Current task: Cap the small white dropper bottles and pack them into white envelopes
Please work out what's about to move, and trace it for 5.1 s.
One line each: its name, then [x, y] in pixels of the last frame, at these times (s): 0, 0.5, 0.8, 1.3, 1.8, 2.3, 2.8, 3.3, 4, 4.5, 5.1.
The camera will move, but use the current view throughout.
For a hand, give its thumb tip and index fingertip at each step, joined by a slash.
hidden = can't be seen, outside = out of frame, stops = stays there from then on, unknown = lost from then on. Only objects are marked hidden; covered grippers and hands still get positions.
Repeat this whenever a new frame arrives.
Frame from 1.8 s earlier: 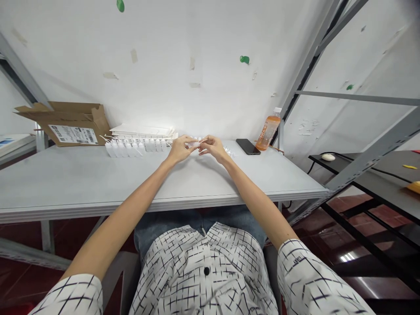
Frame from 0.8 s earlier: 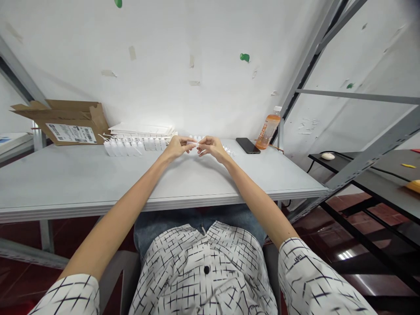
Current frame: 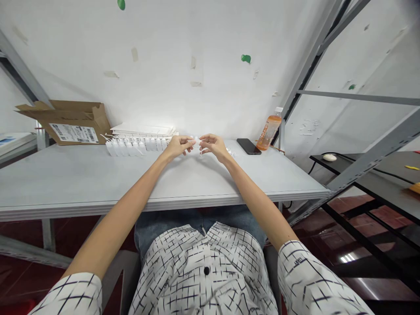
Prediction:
left hand: [199, 142]/[196, 143] [199, 147]/[198, 146] [198, 148]/[198, 146] [198, 148]/[198, 145] [199, 149]/[198, 147] [199, 147]/[197, 149] [199, 151]/[198, 147] [199, 150]/[198, 146] [201, 151]/[200, 147] [198, 142]/[197, 138] [195, 144]/[195, 144]
right hand: [198, 143]/[201, 140] [200, 148]/[201, 147] [202, 149]/[202, 147] [199, 145]/[202, 145] [199, 147]/[200, 146] [199, 148]/[199, 146] [199, 150]/[202, 150] [201, 148]/[203, 148] [202, 147]/[204, 148] [205, 144]/[204, 141] [205, 146]/[204, 147]

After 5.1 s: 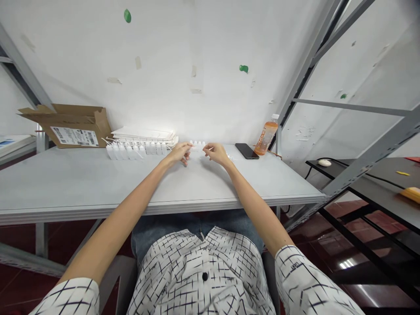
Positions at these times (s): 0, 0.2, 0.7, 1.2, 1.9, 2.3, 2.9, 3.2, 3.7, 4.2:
white nozzle cap with tube: hidden hidden [223, 155] [222, 155] [205, 153] [202, 153] [198, 155] stops
right hand: [204, 151]/[203, 152] [220, 144]/[217, 145] [223, 151]/[222, 151] [221, 152]/[220, 153] [205, 147]/[205, 150] [203, 151]/[203, 153] [196, 155]/[197, 158] stops

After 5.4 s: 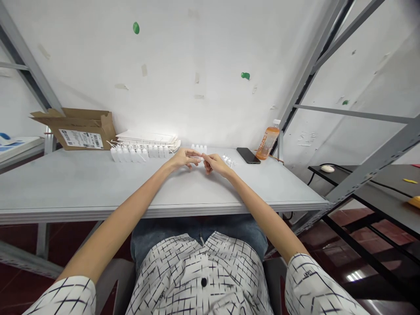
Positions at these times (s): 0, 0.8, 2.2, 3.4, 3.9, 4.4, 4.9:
right hand: [200, 153]/[207, 166] [203, 158]/[203, 159] [203, 153]/[208, 163] [200, 154]/[204, 161] [199, 154]/[207, 165] stops

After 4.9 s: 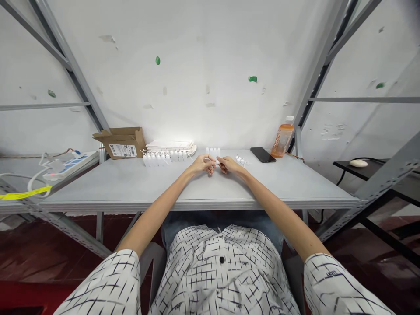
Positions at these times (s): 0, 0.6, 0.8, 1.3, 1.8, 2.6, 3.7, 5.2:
right hand: [214, 156]/[220, 166] [214, 156]/[222, 165] [214, 154]/[220, 163] [215, 155]/[221, 164] [214, 156]/[220, 164] [220, 156]/[219, 155] stops

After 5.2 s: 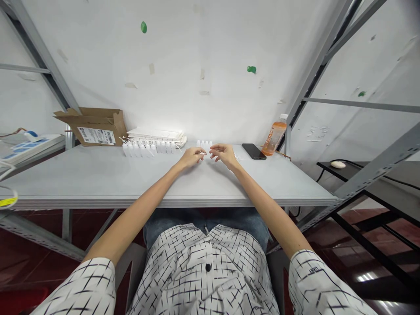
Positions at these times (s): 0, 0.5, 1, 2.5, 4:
left hand: [203, 156]/[206, 155] [203, 156]/[207, 157] [203, 158]/[207, 157] [204, 159]/[208, 158] [203, 161]/[204, 166]
right hand: [210, 152]/[210, 150] [208, 151]/[209, 152] [208, 153]/[208, 153] [209, 155]/[208, 155] [205, 162]/[205, 161]

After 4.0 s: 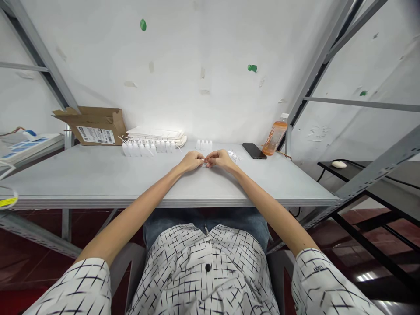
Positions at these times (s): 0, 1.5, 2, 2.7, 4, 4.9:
small white dropper bottle: [203, 161] [202, 157] [202, 157] [193, 151] [158, 149] [159, 148]
white nozzle cap with tube: [205, 159] [205, 155] [205, 154] [196, 147] [160, 142] [160, 141]
left hand: [204, 161]/[204, 166] [203, 157]/[204, 161] [203, 156]/[207, 156] [197, 149]/[198, 151] [160, 143]/[159, 142] [160, 142]/[159, 139]
right hand: [206, 162]/[206, 161] [206, 154]/[206, 154] [207, 154]/[208, 154] [215, 153]/[212, 156] [214, 157]/[211, 161] [214, 157]/[211, 161]

